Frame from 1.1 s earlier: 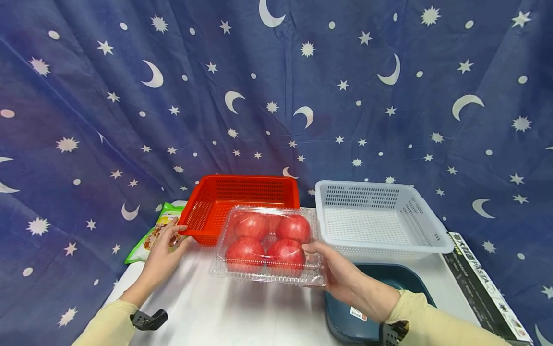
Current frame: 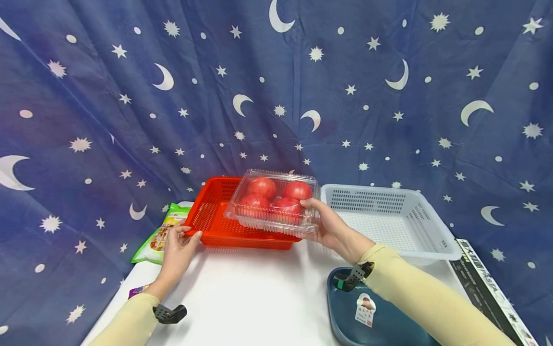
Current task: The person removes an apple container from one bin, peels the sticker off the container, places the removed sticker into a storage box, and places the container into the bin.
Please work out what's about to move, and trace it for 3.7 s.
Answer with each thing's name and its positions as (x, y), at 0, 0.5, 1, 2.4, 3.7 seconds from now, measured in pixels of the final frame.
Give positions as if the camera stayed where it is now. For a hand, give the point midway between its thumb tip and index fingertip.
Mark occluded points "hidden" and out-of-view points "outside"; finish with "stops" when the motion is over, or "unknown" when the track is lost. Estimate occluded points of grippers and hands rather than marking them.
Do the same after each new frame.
clear plastic container of red apples: (273, 204) (265, 195) (260, 195) (249, 208) (248, 210)
right hand: (302, 202) (291, 196) (281, 196) (268, 204) (270, 209)

